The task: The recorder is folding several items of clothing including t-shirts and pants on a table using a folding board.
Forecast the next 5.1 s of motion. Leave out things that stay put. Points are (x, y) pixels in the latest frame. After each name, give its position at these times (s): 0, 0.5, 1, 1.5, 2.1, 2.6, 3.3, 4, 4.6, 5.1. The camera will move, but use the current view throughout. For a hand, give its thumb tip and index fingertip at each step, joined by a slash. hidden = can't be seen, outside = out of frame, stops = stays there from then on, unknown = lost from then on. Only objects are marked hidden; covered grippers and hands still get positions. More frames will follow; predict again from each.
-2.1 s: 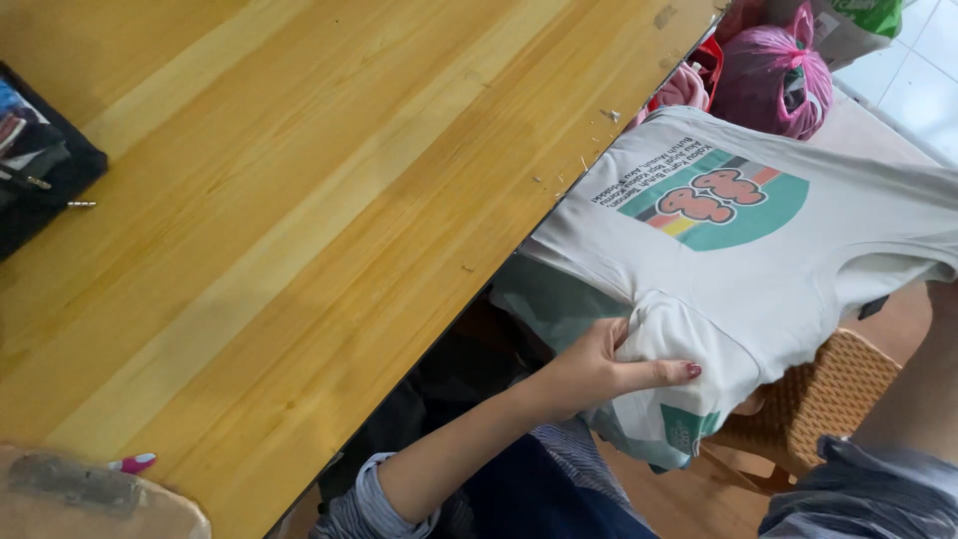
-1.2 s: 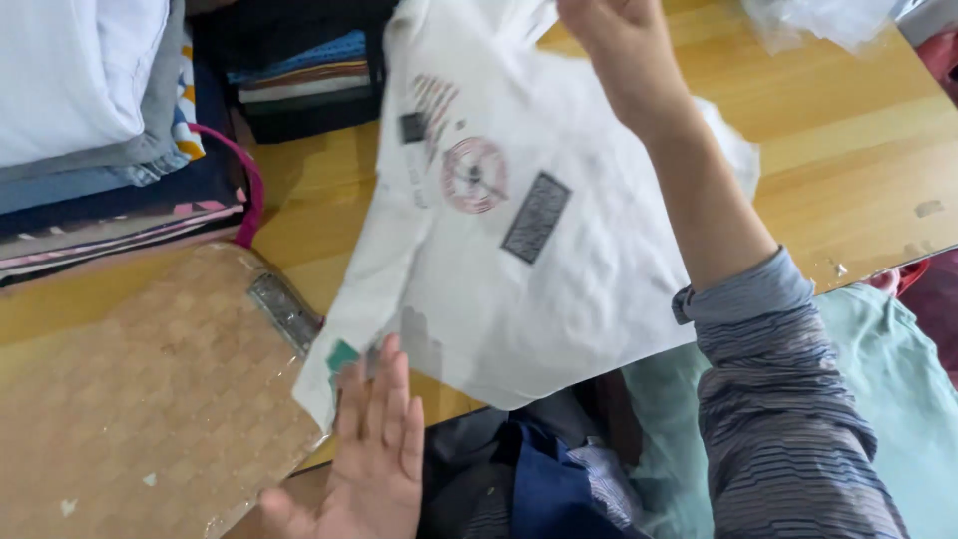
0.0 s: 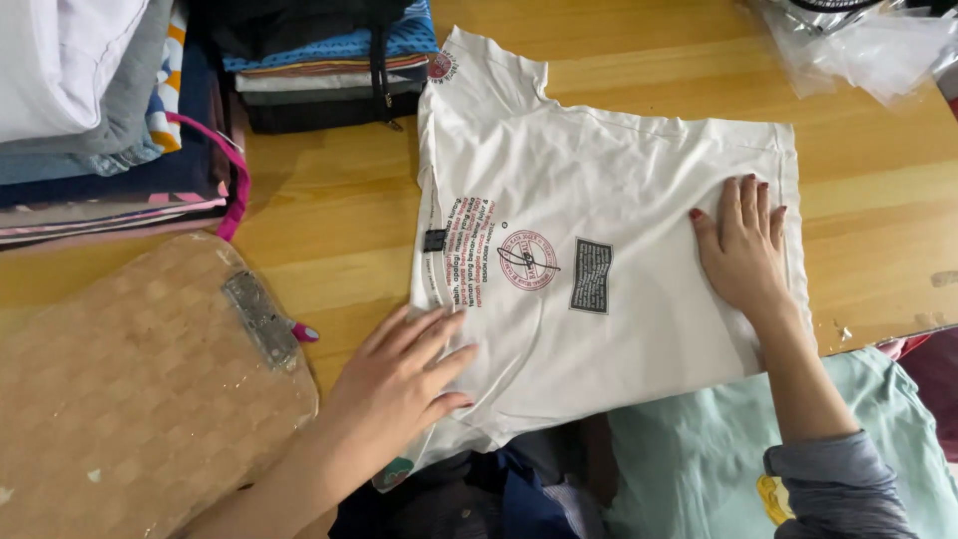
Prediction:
white printed t-shirt: (591, 262) (574, 257) (597, 242) (592, 247) (598, 268) (590, 228) (590, 235) (604, 252) (592, 260) (595, 254)
left hand: (467, 391)/(467, 345) (458, 249)/(439, 202) (489, 262)/(463, 185) (428, 435)/(462, 384) (450, 505)/(474, 450) (417, 302)/(389, 261) (488, 404)/(465, 337) (431, 378)/(410, 338) (426, 386)/(387, 331) (420, 400)/(437, 385)
right hand: (701, 216)/(738, 181) (690, 190)/(723, 158) (723, 190)/(745, 150) (788, 384)/(817, 338) (828, 389)/(826, 368) (812, 259)/(827, 246) (767, 273)/(784, 243) (500, 279)/(459, 260) (470, 239)/(454, 231) (606, 367)/(580, 347)

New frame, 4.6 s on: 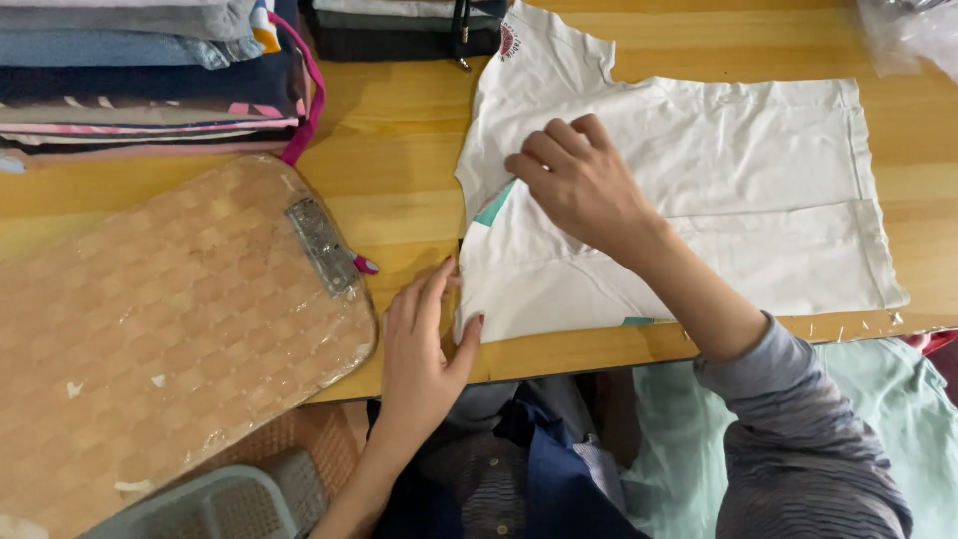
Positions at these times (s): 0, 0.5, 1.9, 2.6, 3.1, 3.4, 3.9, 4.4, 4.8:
white printed t-shirt: (666, 202) (667, 197) (662, 212) (643, 221) (639, 220) (643, 226) (660, 252) (666, 254) (663, 265)
left hand: (479, 320)/(446, 259) (472, 333)/(491, 319) (543, 390)/(545, 307) (434, 125)/(421, 101) (494, 122)/(466, 110) (493, 108)/(484, 104) (484, 214)/(487, 196) (481, 228)/(479, 213) (483, 259)/(493, 246)
right hand: (532, 176)/(517, 166) (660, 318)/(636, 295) (831, 264)/(864, 222) (836, 129)/(832, 99) (800, 125)/(794, 91) (823, 137)/(819, 126) (875, 214)/(868, 200) (893, 215)/(871, 200) (638, 205)/(645, 191)

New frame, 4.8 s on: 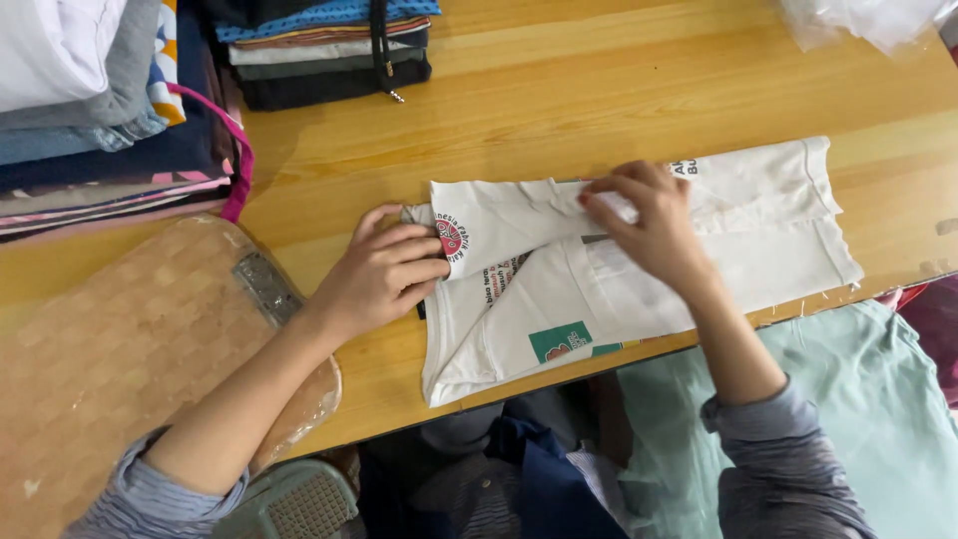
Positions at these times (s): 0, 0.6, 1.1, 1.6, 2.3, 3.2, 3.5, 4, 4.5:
white printed t-shirt: (617, 266) (627, 238) (631, 237) (620, 264) (627, 274) stops
left hand: (436, 282)/(444, 268) (436, 271)/(433, 208) (430, 256)/(423, 227) (440, 264)/(448, 229) (502, 284)/(524, 259) (427, 245)/(434, 242) (449, 267)/(449, 246) (462, 278)/(458, 256) (452, 279)/(456, 240)
right hand: (587, 207)/(593, 192) (566, 329)/(552, 279) (576, 260)/(585, 239) (758, 245)/(750, 217) (835, 238)/(832, 228) (820, 246)/(817, 233) (839, 238)/(850, 226) (834, 209)/(849, 196) (823, 178)/(833, 164)

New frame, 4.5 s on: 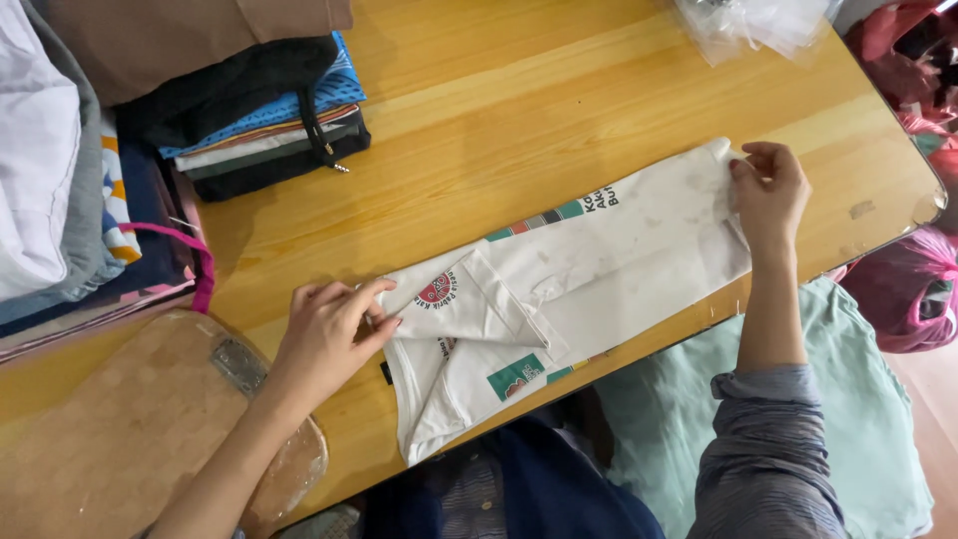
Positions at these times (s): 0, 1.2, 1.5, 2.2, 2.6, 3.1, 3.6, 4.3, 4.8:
white printed t-shirt: (569, 287) (573, 275) (575, 275) (557, 281) (564, 280) (568, 259) (561, 266) (590, 276) (580, 278)
left hand: (397, 325)/(395, 288) (549, 334)/(533, 242) (551, 330)/(531, 242) (551, 331)/(529, 242) (556, 333)/(533, 245) (489, 305)/(462, 230) (426, 313)/(398, 309) (522, 249)/(560, 171) (531, 233)/(529, 206)
right hand: (738, 166)/(746, 151) (706, 182)/(731, 150) (715, 194)/(761, 174) (662, 230)/(693, 209) (656, 204)/(667, 162) (535, 362)/(543, 249) (540, 400)/(529, 314) (662, 314)/(647, 290) (646, 300)/(626, 292)

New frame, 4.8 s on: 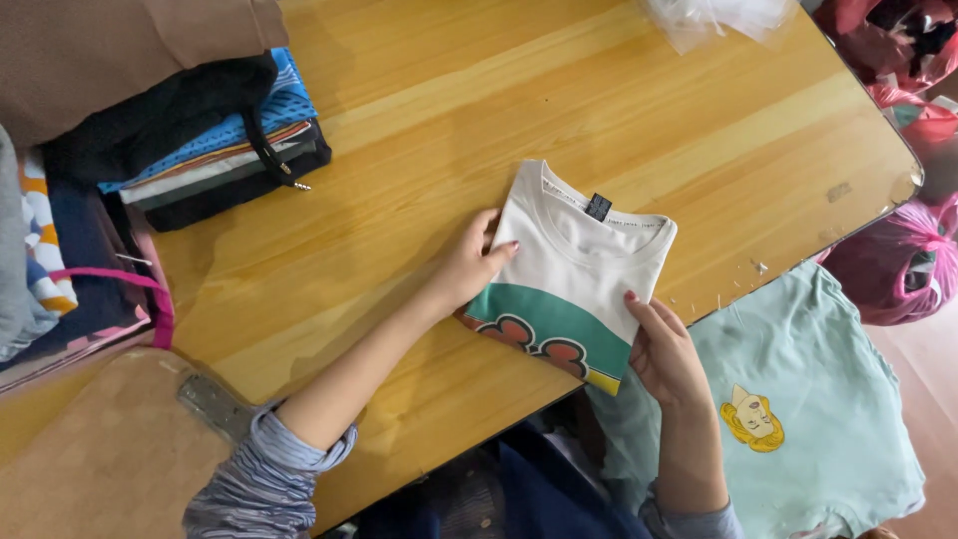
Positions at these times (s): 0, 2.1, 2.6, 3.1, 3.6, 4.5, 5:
white printed t-shirt: (569, 284) hidden outside outside outside hidden hidden
right hand: (636, 301)/(616, 294) (554, 264)/(548, 256) (553, 262)/(547, 254) (557, 260)/(551, 250) (534, 298)/(538, 263) (782, 427)/(814, 398) (815, 440)/(844, 415)

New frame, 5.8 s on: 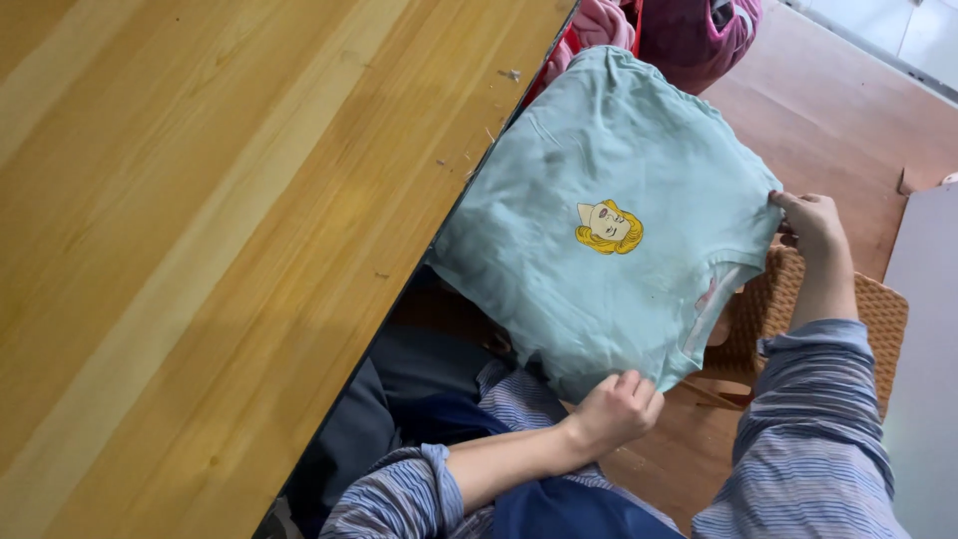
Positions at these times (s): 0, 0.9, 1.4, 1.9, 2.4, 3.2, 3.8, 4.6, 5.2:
mint green t-shirt: (611, 225) (576, 122) hidden (240, 238) (288, 209) (320, 151) (307, 149) (106, 217) (295, 121)
left hand: (646, 407)/(640, 406) (500, 298)/(470, 257) (624, 501)/(657, 481) outside outside/(14, 531) (30, 106)/outside (10, 128)/outside (229, 500)/(138, 458) outside

